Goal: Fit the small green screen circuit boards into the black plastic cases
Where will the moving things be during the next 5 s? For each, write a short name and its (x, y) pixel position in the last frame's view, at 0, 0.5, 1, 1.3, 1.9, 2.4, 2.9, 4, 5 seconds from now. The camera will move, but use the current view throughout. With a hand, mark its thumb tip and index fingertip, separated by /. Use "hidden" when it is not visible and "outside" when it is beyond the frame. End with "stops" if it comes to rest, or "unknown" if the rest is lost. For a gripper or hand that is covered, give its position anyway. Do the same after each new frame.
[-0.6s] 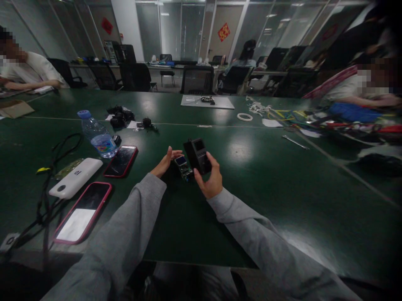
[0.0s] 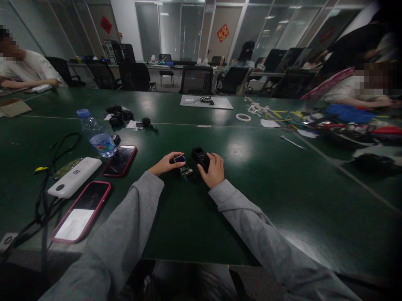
right hand: (201, 165)/(207, 153) (179, 181)/(186, 164) (183, 179)/(187, 164) stops

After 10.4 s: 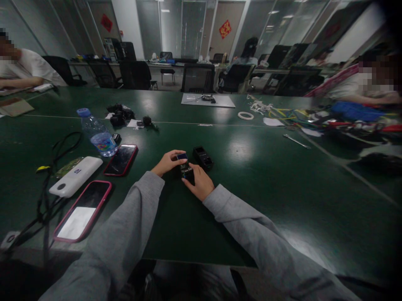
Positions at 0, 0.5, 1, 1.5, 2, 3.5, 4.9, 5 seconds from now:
left hand: (186, 161)/(186, 153) (186, 160)/(185, 153) (186, 163)/(186, 153) (187, 162)/(186, 153) (186, 163)/(186, 153) (186, 162)/(186, 153) (179, 153)/(184, 154) (179, 153)/(184, 154)
right hand: (184, 179)/(188, 164) (184, 179)/(189, 165) (184, 179)/(188, 164) (184, 178)/(189, 164) (184, 179)/(188, 164) (184, 179)/(189, 164) (202, 168)/(208, 154) (201, 167)/(209, 155)

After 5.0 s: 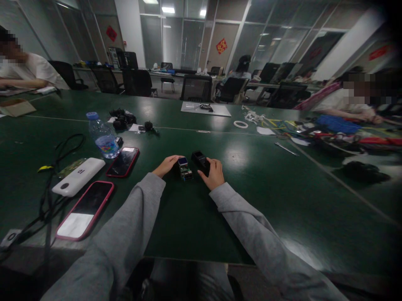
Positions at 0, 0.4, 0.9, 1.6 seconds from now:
right hand: (200, 171)/(207, 159) (200, 170)/(207, 159) (202, 170)/(205, 159) (184, 177)/(188, 164)

